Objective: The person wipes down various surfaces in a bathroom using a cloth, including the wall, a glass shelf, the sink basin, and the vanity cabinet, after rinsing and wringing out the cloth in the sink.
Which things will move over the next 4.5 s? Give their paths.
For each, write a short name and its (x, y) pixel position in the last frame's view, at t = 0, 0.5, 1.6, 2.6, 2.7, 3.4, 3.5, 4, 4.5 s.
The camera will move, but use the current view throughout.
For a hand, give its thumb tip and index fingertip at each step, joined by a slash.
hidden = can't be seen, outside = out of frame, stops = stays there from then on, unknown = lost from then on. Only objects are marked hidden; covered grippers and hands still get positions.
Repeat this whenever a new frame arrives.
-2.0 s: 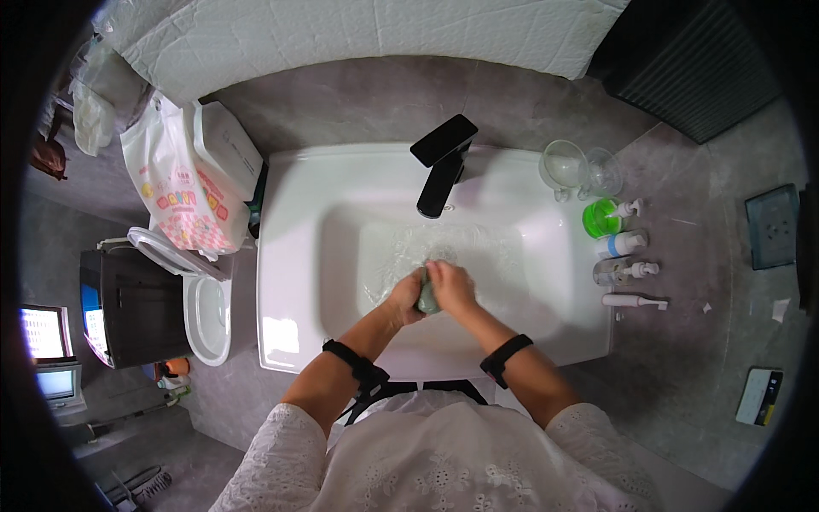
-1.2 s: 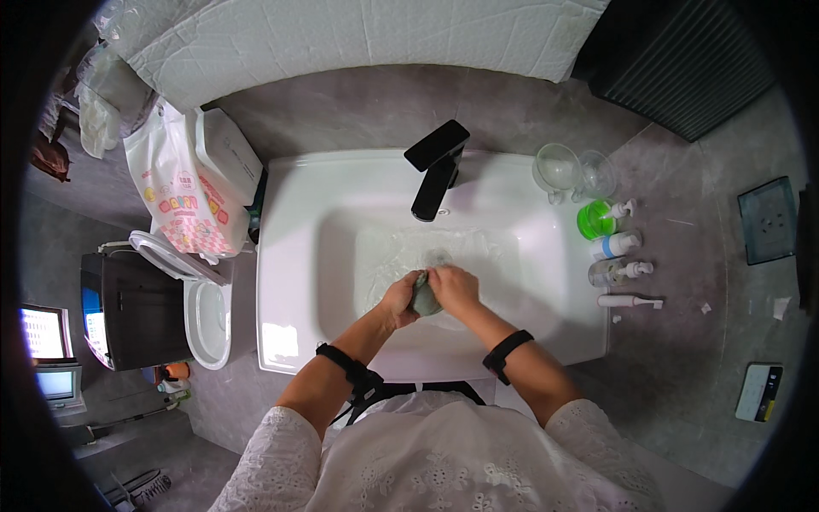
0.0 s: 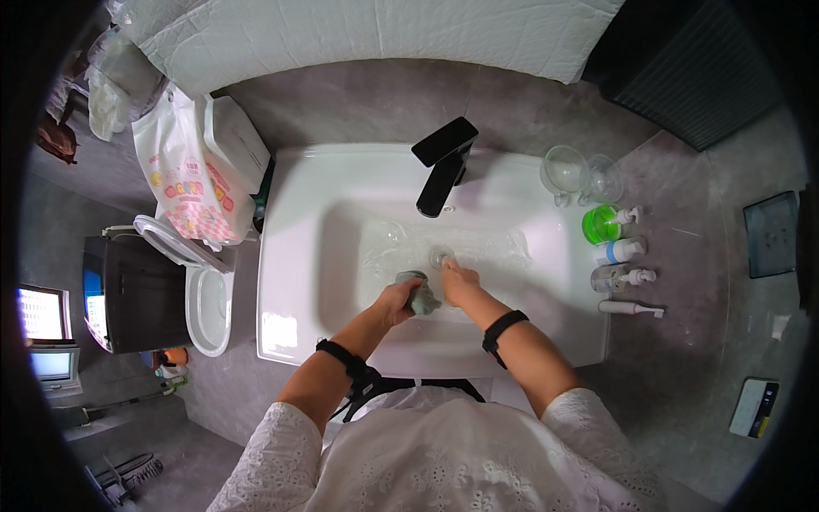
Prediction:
green cloth: (420, 293) (411, 288) (430, 301) (376, 215) (369, 215) (354, 320) (381, 328) (395, 329) (504, 327)
left hand: (422, 277)/(424, 278) (420, 288)/(427, 288) (422, 293)/(433, 271) (348, 293)/(335, 266) (352, 289)/(339, 262) (330, 277)/(323, 252) (334, 277)/(327, 253) (375, 275)/(379, 258) (456, 312)/(464, 302)
right hand: (450, 283)/(445, 264) (418, 321)/(420, 277) (424, 311)/(422, 302) (366, 212)/(372, 214) (361, 213)/(372, 210) (362, 327)/(356, 311) (386, 336)/(378, 320) (408, 335)/(393, 326) (499, 335)/(504, 326)

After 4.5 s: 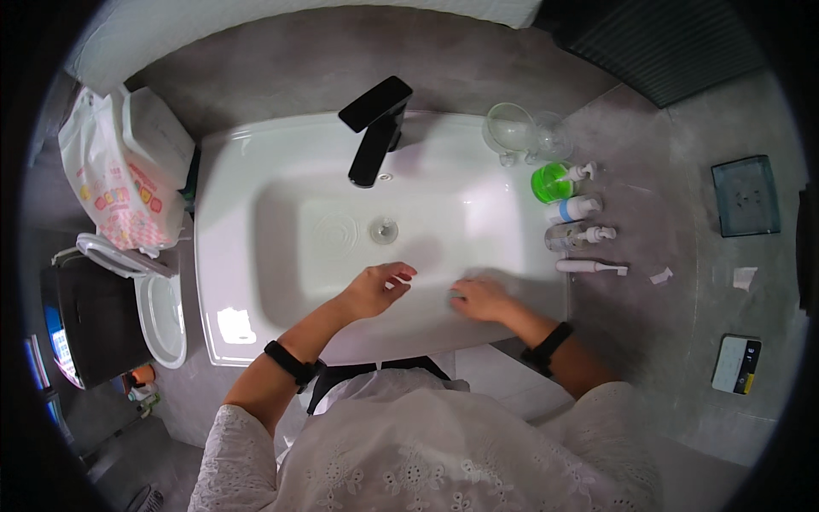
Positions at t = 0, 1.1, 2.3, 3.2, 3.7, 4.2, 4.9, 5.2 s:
green cloth: (458, 296) (312, 260) (332, 274) (335, 277) (339, 278) (332, 280) (338, 278) (333, 283)
metal drain stopper: (384, 230) (384, 230) (384, 231) (389, 229) (390, 253) (402, 225) (412, 230) (392, 229)
left hand: (405, 287)/(412, 275) (303, 244)/(302, 243) (326, 258)/(326, 256) (331, 261)/(331, 260) (333, 263)/(333, 261) (324, 265)/(324, 263) (333, 265)/(332, 262) (325, 268)/(326, 266)
right hand: (454, 305)/(457, 295) (366, 285)/(358, 249) (386, 239)/(389, 224) (396, 230)/(402, 219) (396, 253)/(394, 256) (412, 225)/(412, 221) (413, 235)/(421, 226) (398, 233)/(401, 220)

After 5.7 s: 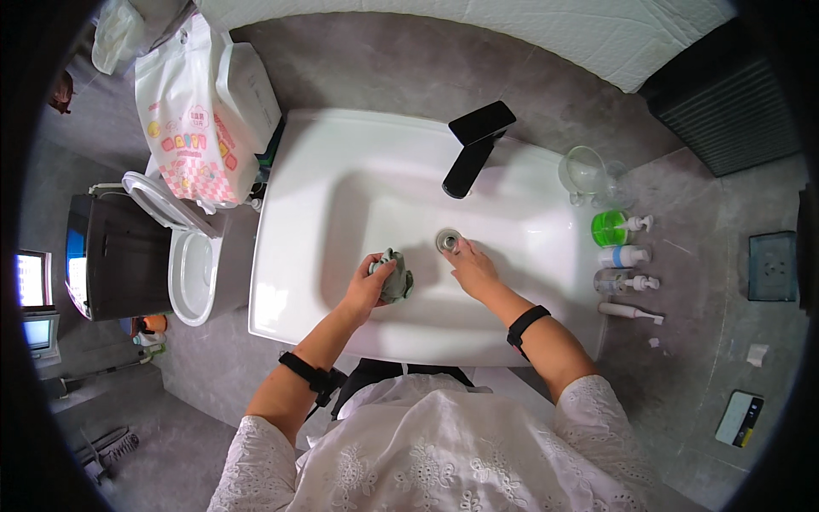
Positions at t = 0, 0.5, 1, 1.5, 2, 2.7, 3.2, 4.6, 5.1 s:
green cloth: (394, 276) (400, 260) (405, 242) (368, 264) (370, 264) (380, 266) (427, 247) (510, 288) (393, 216)
metal drain stopper: (448, 241) (452, 241) (452, 241) (452, 241) (452, 241) (448, 240) (481, 233) (555, 271) (497, 251)
right hand: (454, 271)/(445, 250) (455, 238)/(450, 230) (505, 154)/(483, 132) (408, 261)/(407, 225) (406, 263)/(396, 229) (451, 240)/(458, 232) (491, 233)/(486, 237) (562, 279)/(558, 278) (504, 251)/(501, 255)

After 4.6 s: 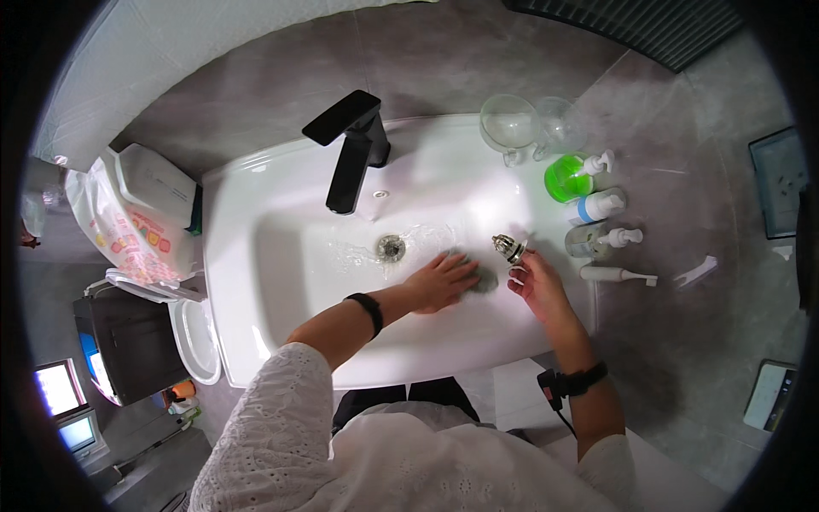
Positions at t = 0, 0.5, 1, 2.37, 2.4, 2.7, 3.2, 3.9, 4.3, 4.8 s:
green cloth: (476, 275) (332, 239) (348, 264) (346, 281) (346, 281) (345, 281) (350, 285) (354, 287) (329, 225) (330, 266)
metal drain stopper: (509, 248) (433, 247) (426, 252) (383, 252) (382, 251) (388, 249) stops
left hand: (456, 298)/(475, 278) (345, 268)/(335, 237) (338, 286)/(339, 255) (353, 314)/(350, 283) (353, 314)/(350, 283) (352, 316)/(352, 284) (348, 303)/(351, 282) (354, 274)/(336, 283) (315, 193)/(313, 197) (295, 215)/(339, 231)
right hand: (523, 254)/(520, 253) (444, 244)/(446, 247) (436, 248)/(445, 245) (404, 255)/(396, 240) (404, 256)/(395, 240) (412, 280)/(396, 255) (417, 283)/(398, 261) (371, 283)/(364, 255) (345, 199)/(342, 134) (319, 289)/(311, 245)

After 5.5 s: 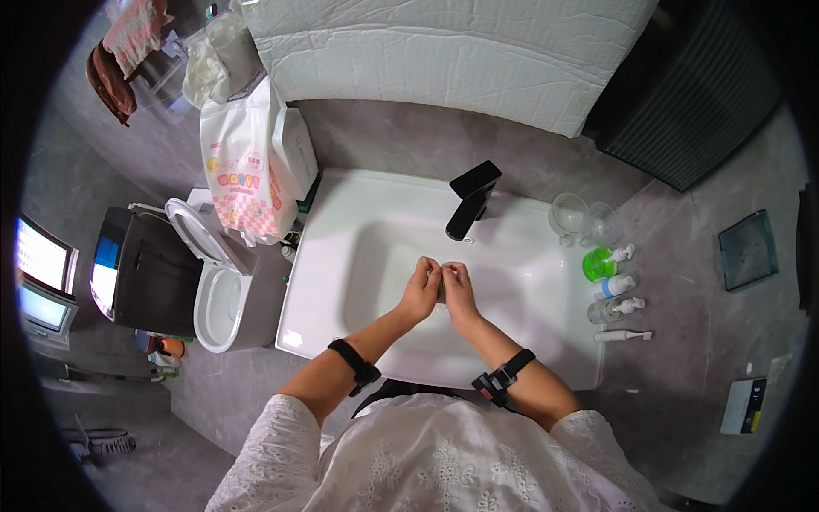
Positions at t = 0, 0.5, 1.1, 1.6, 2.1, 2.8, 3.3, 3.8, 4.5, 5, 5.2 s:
green cloth: (440, 288) (448, 293) (426, 296) (409, 299) (250, 286) (174, 209) (163, 184) (169, 102) (194, 1) outside outside
left hand: (437, 264)/(441, 268) (456, 305)/(459, 306) (460, 306)/(455, 299) (407, 308)/(400, 288) (232, 300)/(236, 290) (135, 198)/(148, 194) (134, 125)/(143, 135) (148, 115)/(159, 108) outside outside outside
right hand: (443, 267)/(437, 274) (433, 263)/(413, 249) (442, 263)/(436, 260) (424, 305)/(411, 284) (259, 280)/(258, 276) (186, 177)/(189, 170) (169, 142)/(158, 106) (174, 49)/(186, 39) unknown

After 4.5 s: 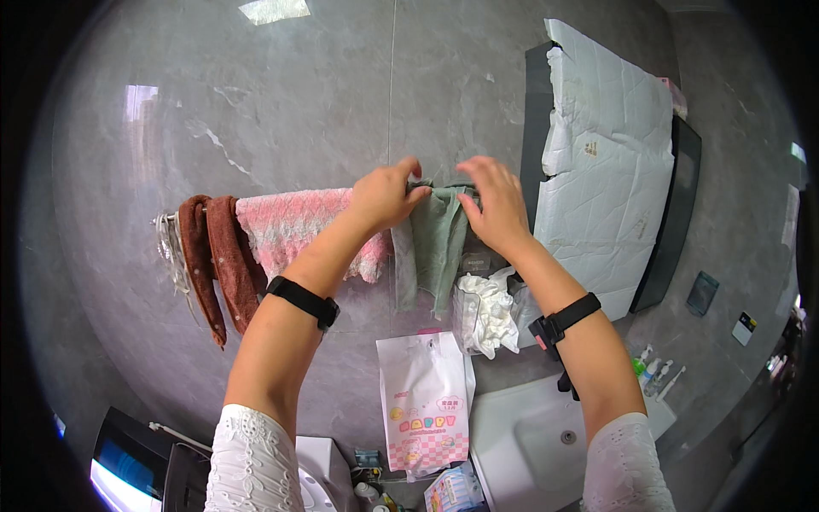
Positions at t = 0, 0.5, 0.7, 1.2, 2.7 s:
green cloth: (431, 243) (429, 243) (442, 243) (448, 241) (448, 241)
left hand: (424, 194)/(412, 172) (424, 199)/(417, 182) (419, 197)/(416, 173) (427, 298)/(439, 263) outside/(616, 501)
right hand: (454, 196)/(464, 164) (469, 204)/(461, 189) (494, 202)/(486, 187) (454, 312)/(456, 305) outside/(638, 507)

